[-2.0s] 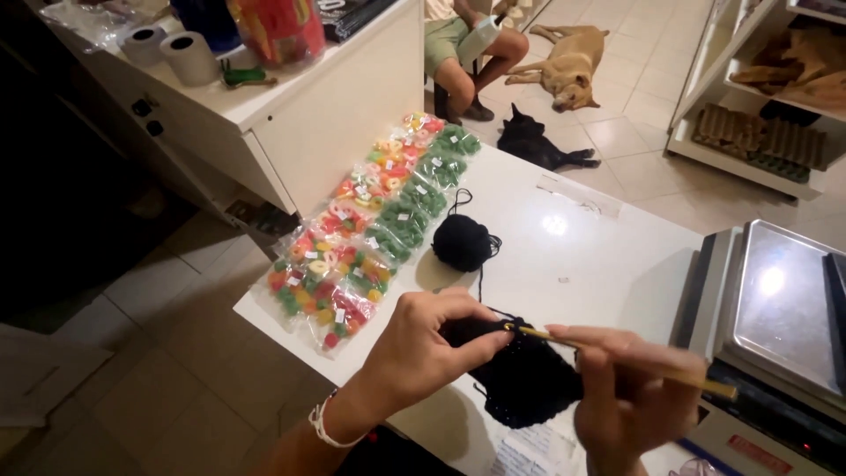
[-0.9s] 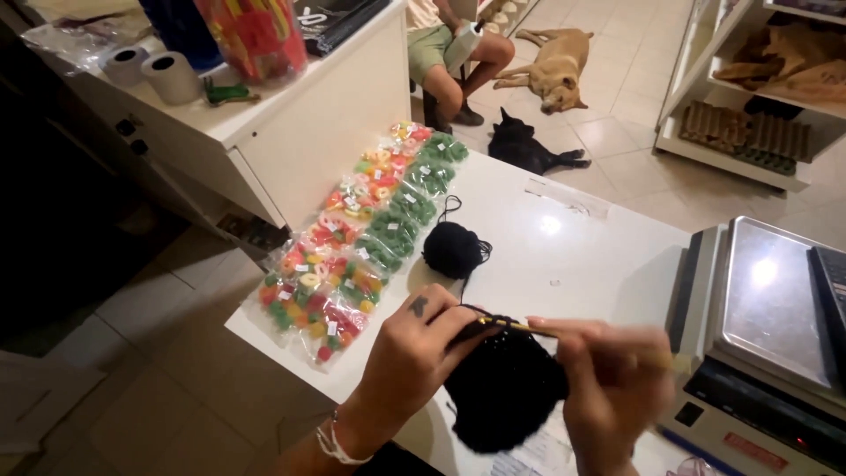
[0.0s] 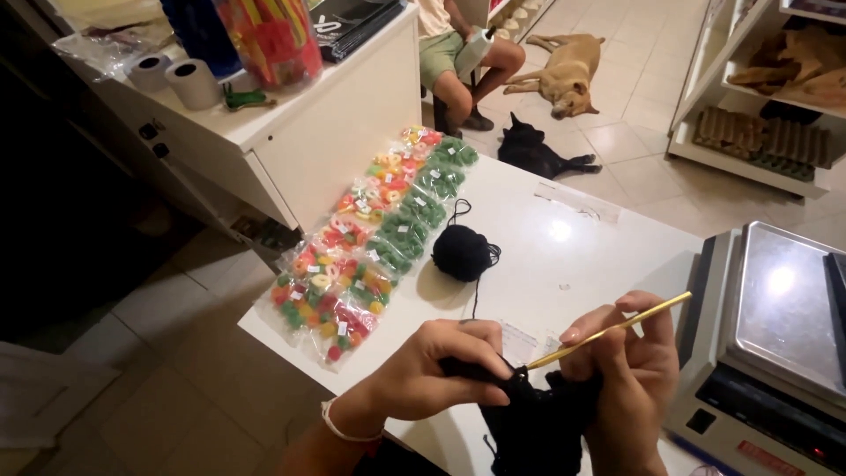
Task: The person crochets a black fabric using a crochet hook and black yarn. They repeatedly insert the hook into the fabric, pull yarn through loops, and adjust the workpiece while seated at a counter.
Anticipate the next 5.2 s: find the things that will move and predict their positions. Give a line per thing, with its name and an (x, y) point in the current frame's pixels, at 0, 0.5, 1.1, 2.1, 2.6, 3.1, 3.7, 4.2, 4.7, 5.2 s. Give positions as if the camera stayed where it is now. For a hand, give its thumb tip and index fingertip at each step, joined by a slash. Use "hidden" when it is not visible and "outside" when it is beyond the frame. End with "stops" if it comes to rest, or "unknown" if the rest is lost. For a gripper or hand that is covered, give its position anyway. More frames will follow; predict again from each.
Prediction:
gold crochet hook: (604, 333) (607, 336) (549, 384) (542, 372) (614, 337) (572, 320) (540, 349) hidden hidden hidden
black crocheted fabric: (535, 420) (528, 400) (503, 380) (513, 357) (536, 413) (530, 407) (486, 379) hidden hidden hidden
left hand: (504, 401)/(510, 380) (517, 354)/(506, 331) (514, 351)/(505, 333) (509, 322)/(501, 318) (519, 375)/(524, 366) (515, 361)/(521, 355) (480, 332)/(471, 360) unknown
right hand: (609, 330)/(614, 308) (606, 324)/(615, 331) (526, 367)/(525, 371) (539, 389)/(543, 371) (621, 334)/(630, 324) (584, 307)/(585, 320) (539, 380)/(535, 369) (234, 63)/(252, 115) (557, 370)/(544, 360) (519, 403)/(490, 385)

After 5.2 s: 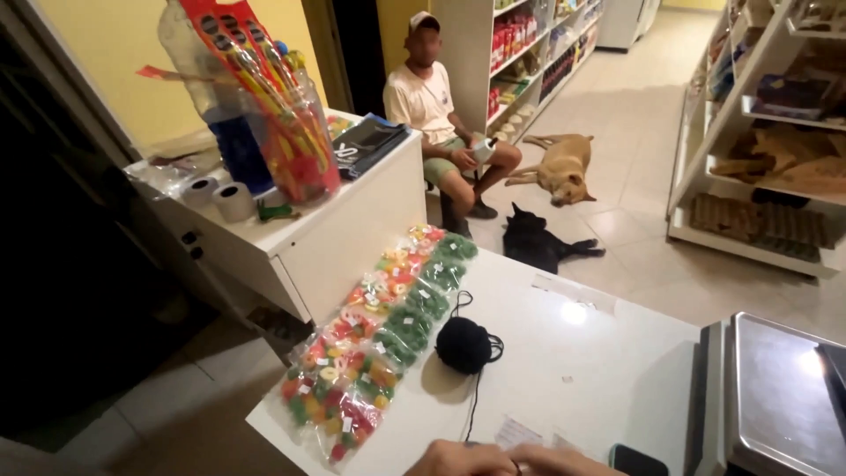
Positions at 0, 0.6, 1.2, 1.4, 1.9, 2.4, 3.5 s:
gold crochet hook: hidden hidden (418, 326) (411, 333) (420, 336) (563, 444) (418, 387)
black crocheted fabric: hidden (538, 453) (489, 426) (477, 437) (478, 442) (511, 474) (460, 474)
left hand: outside (486, 415)/(480, 438) (411, 385)/(405, 378) (402, 391)/(410, 382) (408, 390)/(419, 381) (498, 449)/(492, 464) (418, 425)/(430, 436)
right hand: outside/(494, 462) (593, 439)/(571, 423) (555, 407)/(572, 405) (535, 402)/(540, 385) (551, 417)/(538, 415) outside/(532, 443) outside/(501, 475)

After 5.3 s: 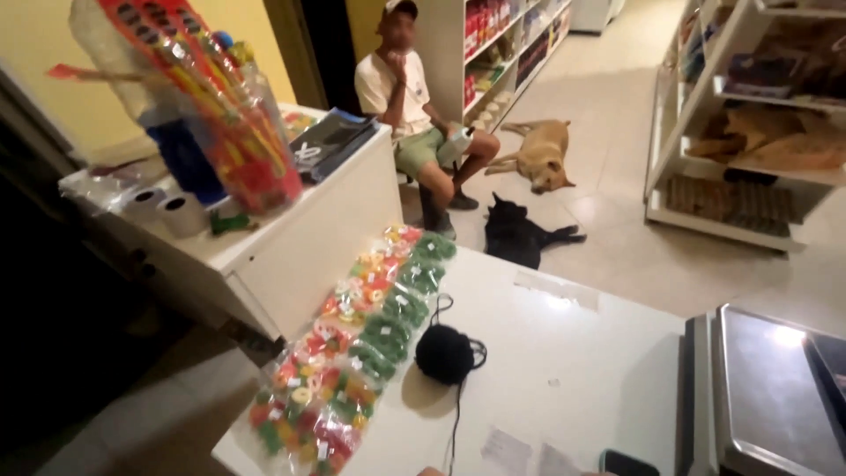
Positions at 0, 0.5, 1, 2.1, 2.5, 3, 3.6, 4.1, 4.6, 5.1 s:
gold crochet hook: hidden hidden (460, 385) (512, 392) (519, 384) (495, 435) (531, 415) (514, 455) (522, 446) (535, 436)
black crocheted fabric: hidden hidden (499, 472) outside outside outside outside outside outside outside

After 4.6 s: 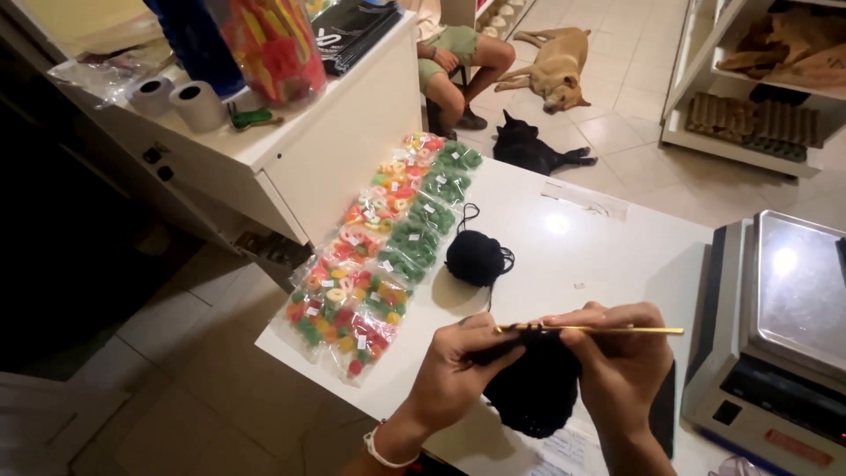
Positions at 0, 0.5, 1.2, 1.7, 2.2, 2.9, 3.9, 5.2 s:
gold crochet hook: (590, 329) (601, 321) (576, 311) (573, 317) (578, 323) (561, 331) (534, 331) (585, 288)
black crocheted fabric: (533, 382) (538, 397) (526, 390) (525, 351) (523, 340) (511, 356) (488, 388) (546, 346)
left hand: (520, 351)/(527, 337) (513, 368)/(520, 363) (514, 347)/(514, 340) (498, 340)/(485, 337) (492, 332)/(491, 325) (481, 332)/(479, 333) (450, 330)/(468, 341) (529, 308)/(534, 311)
right hand: (564, 331)/(594, 322) (593, 323)/(613, 305) (570, 307)/(583, 307) (550, 322)/(571, 318) (557, 313)/(576, 327) (541, 327)/(565, 339) (519, 329)/(540, 339) (579, 301)/(595, 279)

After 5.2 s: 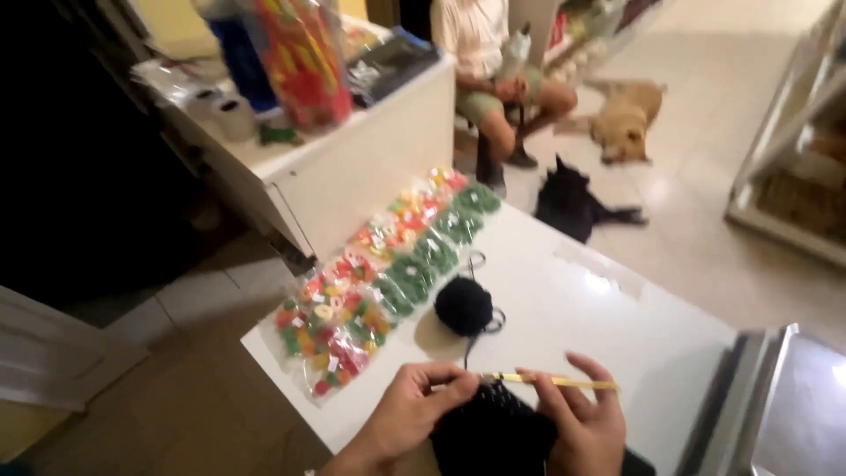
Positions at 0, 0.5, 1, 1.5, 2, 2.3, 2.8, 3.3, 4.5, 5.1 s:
gold crochet hook: (549, 381) (566, 410) outside (556, 435) (571, 412) (546, 420) (545, 440) (522, 429) (516, 449) (515, 440)
black crocheted fabric: (489, 432) (485, 462) (476, 448) (498, 455) (519, 467) (506, 441) (498, 440) (492, 449) outside outside
left hand: (477, 388)/(485, 392) (456, 387)/(472, 400) (471, 406)/(468, 397) (495, 405)/(504, 402) (490, 414)/(498, 402) (487, 397)/(470, 383) (498, 424)/(502, 384) (486, 419)/(485, 391) (474, 462)/(474, 439) (462, 456)/(467, 439)
right hand: (537, 393)/(564, 373) (553, 409)/(588, 407) (487, 453)/(504, 474) (536, 420)/(573, 446) (567, 406)/(588, 416) (544, 423)/(556, 438) (526, 426)/(549, 446) (505, 432)/(525, 435) (507, 450)/(527, 450) (501, 442)/(521, 444)

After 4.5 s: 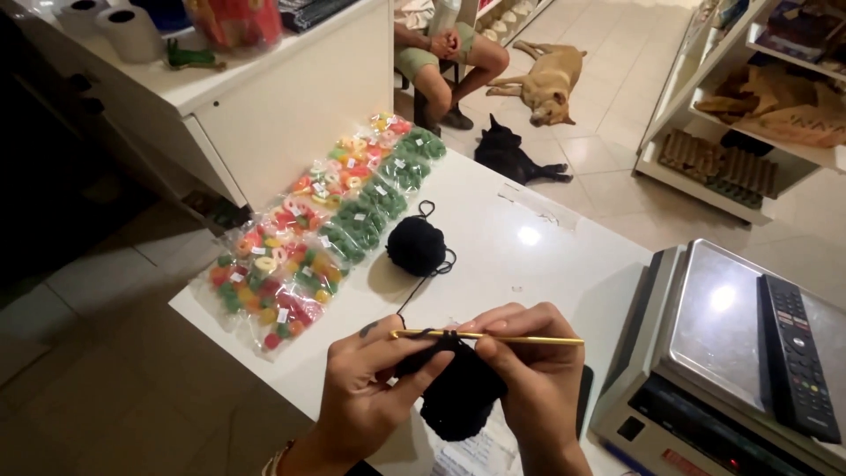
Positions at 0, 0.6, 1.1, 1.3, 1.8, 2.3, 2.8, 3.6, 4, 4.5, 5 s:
gold crochet hook: (486, 337) (484, 332) (507, 312) (517, 311) (500, 306) (476, 309) (479, 308) (435, 322) (432, 312) (392, 295) (428, 275)
black crocheted fabric: (459, 387) (451, 391) (450, 398) (458, 394) (455, 402) (438, 355) (449, 352) (426, 357) (429, 370) (420, 361) (446, 349)
left hand: (446, 357)/(445, 338) (435, 353)/(437, 339) (435, 357)/(427, 369) (431, 364)/(435, 363) (429, 356)/(432, 360) (425, 343)/(419, 332) (413, 332)/(405, 347) (373, 356)/(374, 358) (362, 342)/(366, 341) (330, 330)/(338, 332) (361, 308)/(365, 318)
right hand: (478, 340)/(497, 336) (471, 336)/(490, 334) (505, 308)/(508, 309) (516, 308)/(517, 308) (508, 296)/(504, 303) (473, 306)/(484, 314) (459, 305)/(471, 312) (451, 373)/(461, 364) (484, 382)/(474, 374) (482, 360)/(469, 342) (508, 342)/(505, 327)

